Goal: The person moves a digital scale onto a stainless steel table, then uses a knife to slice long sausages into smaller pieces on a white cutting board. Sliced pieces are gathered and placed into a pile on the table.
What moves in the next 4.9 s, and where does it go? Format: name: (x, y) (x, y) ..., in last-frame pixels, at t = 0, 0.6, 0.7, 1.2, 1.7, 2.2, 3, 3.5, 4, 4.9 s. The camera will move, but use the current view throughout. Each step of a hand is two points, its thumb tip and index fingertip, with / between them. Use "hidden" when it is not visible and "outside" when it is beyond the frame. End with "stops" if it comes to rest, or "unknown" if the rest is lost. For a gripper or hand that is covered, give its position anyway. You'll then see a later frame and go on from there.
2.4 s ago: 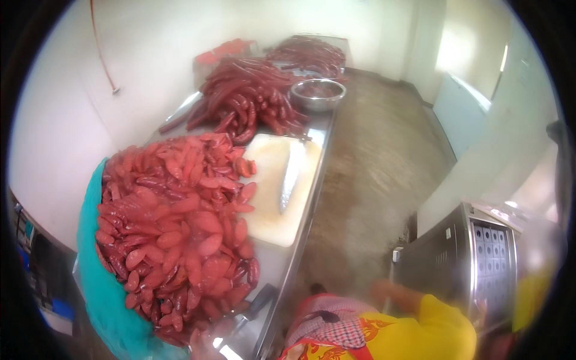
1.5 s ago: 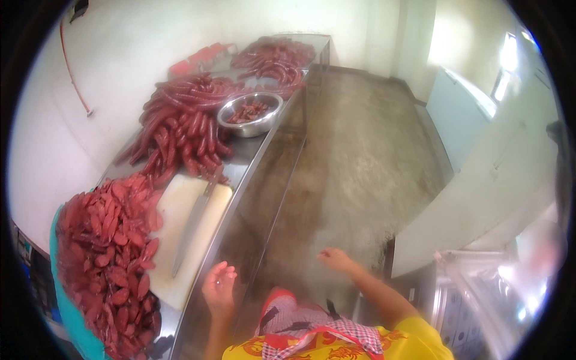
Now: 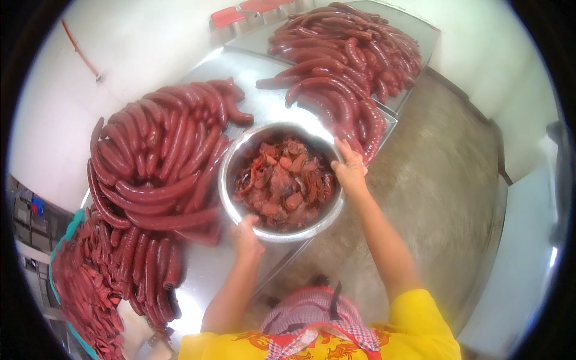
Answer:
steel bowl of sausage scraps: (283, 183) (300, 151) (306, 141) (285, 158) (285, 158) (285, 158) (285, 158) hidden hidden hidden
heap of long red sausages: (160, 175) (160, 175) (160, 175) (160, 175) (151, 198) (148, 205) (134, 209) (115, 208) stops
left hand: (252, 215)/(248, 211) (254, 196)/(259, 197) (254, 232)/(253, 225) (185, 305)/(160, 304) (170, 270)/(140, 262) (157, 254)/(131, 245) outside outside outside outside
right hand: (332, 166)/(337, 140) (348, 132)/(349, 117) (350, 126)/(355, 115) (184, 255)/(179, 234) (156, 271)/(143, 257) (144, 252)/(133, 239) (148, 249)/(134, 237) (158, 236)/(145, 222) (75, 312)/(67, 303) (86, 342)/(83, 335)

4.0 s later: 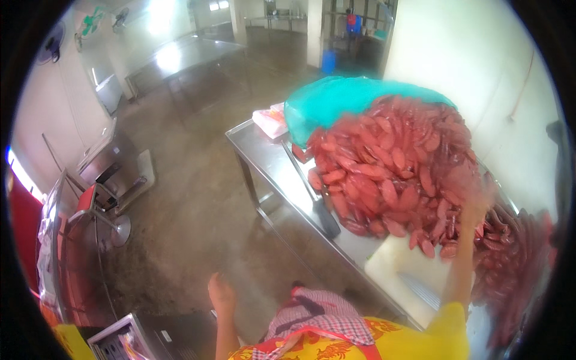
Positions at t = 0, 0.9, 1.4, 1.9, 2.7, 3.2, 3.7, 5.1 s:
digital scale with steel platter: hidden hidden (343, 121) (343, 121) (343, 123) (341, 103) (333, 71) (324, 72)
turquoise mesh net: (347, 99) (347, 99) (347, 99) (347, 99) (347, 99) (347, 99) (361, 80) (361, 88)
left hand: (225, 285)/(218, 279) (161, 183)/(159, 184) (205, 143)/(204, 144) (290, 89)/(292, 91) (360, 106)/(361, 110) (368, 108)/(367, 116) (361, 77)/(353, 85) (349, 65)/(348, 73)
right hand: (475, 184)/(488, 177) (309, 98)/(321, 97) (290, 104)/(298, 108) (300, 116)/(305, 127) (301, 144)/(306, 147) (297, 106)/(300, 110) (300, 68)/(294, 77) (303, 88)/(305, 92)

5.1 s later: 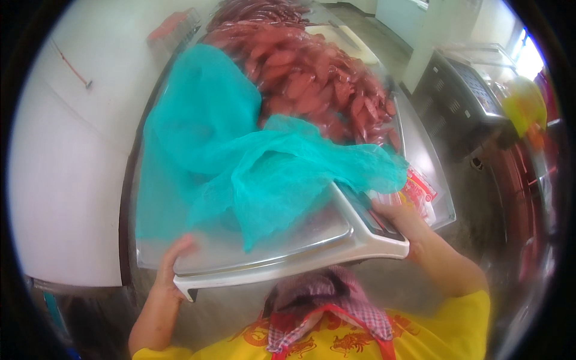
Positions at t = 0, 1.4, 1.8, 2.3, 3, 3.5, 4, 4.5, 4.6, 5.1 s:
digital scale with steel platter: (288, 232) (318, 337) (417, 342) (486, 243) (469, 115) (418, 47) (374, 18) (340, 16) (336, 15) (326, 17)
turquoise mesh net: (239, 162) (187, 69) stops
left hand: (184, 237)/(196, 236) (214, 355)/(237, 329) outside/(334, 340) (453, 263)/(441, 233) (459, 126)/(441, 122) (403, 45)/(397, 48) (358, 16)/(355, 19) (322, 18)/(317, 24) (321, 18)/(316, 24) (313, 20)/(305, 26)
right hand: (373, 203)/(362, 209) (382, 347)/(380, 325) (449, 351)/(449, 334) (501, 276)/(497, 269) (493, 135)/(488, 134) (450, 64)/(445, 64) (402, 26)/(398, 28) (366, 15)/(363, 17) (363, 14)/(360, 17) (354, 21)/(349, 24)

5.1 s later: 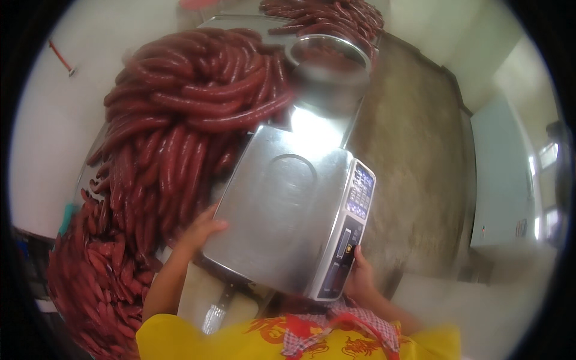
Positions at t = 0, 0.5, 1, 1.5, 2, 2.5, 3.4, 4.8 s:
digital scale with steel platter: (286, 211) (289, 204) (286, 204) (282, 188) (287, 181) stops
left hand: (223, 224)/(224, 201) (219, 212)/(223, 199) (197, 231)/(194, 218) (198, 207)/(191, 196) (201, 187)/(196, 176) (259, 289)/(249, 282) (276, 340)/(270, 338) (84, 226)/(87, 218)
right hand: (359, 245)/(341, 243) (357, 232)/(341, 231) (346, 235)/(331, 232) (339, 227)/(324, 224) (340, 214)/(323, 212) (365, 259)/(354, 268) (333, 301)/(332, 301) (238, 308)/(231, 295)

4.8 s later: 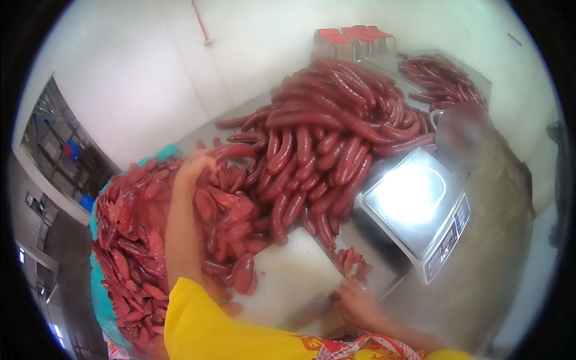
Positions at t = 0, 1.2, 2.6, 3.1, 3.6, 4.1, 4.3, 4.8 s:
large knife with wooden handle: (311, 313) (311, 313) (311, 313) (297, 317) (307, 321) (441, 221) (486, 165) (475, 163)
long red sausage: (232, 152) (441, 211) (394, 220) outside outside (278, 311) (289, 302) (316, 313)
left hand: (214, 166)/(221, 161) (460, 169)/(446, 156) (381, 224)/(363, 222) outside/(204, 358) outside (277, 320)/(277, 326) (283, 314)/(265, 304) (292, 322)/(282, 308)
right hand: (337, 306)/(337, 291) (405, 343)/(404, 332) (384, 331)/(380, 320) (334, 307)/(324, 293) (355, 311)/(349, 300) (448, 256)/(447, 248) (471, 233)/(472, 232) (468, 222)/(469, 236)

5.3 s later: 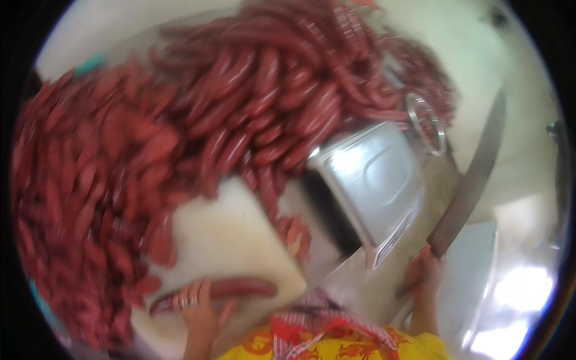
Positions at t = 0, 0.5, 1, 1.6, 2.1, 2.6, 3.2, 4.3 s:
large knife with wooden handle: (465, 198) (348, 227) (278, 270) (266, 307) (227, 304) (203, 306) (197, 314) (182, 325)
long red sausage: (214, 290) (223, 302) (203, 306) (200, 313) (196, 316) (195, 316) (193, 316) (189, 314)
left hand: (231, 300)/(208, 281) (235, 304)/(216, 300) (190, 325)/(170, 315) (237, 301)/(229, 306) (234, 308)/(227, 312) (227, 310)/(218, 312) (216, 316)/(207, 318) (202, 326)/(192, 327)
right hand: (428, 249)/(424, 258) (347, 281)/(347, 279) (340, 292)/(339, 286) (332, 284)/(350, 275) (287, 295)/(301, 283) (255, 302)/(263, 288) (249, 306)/(262, 295) (231, 316)/(254, 305)

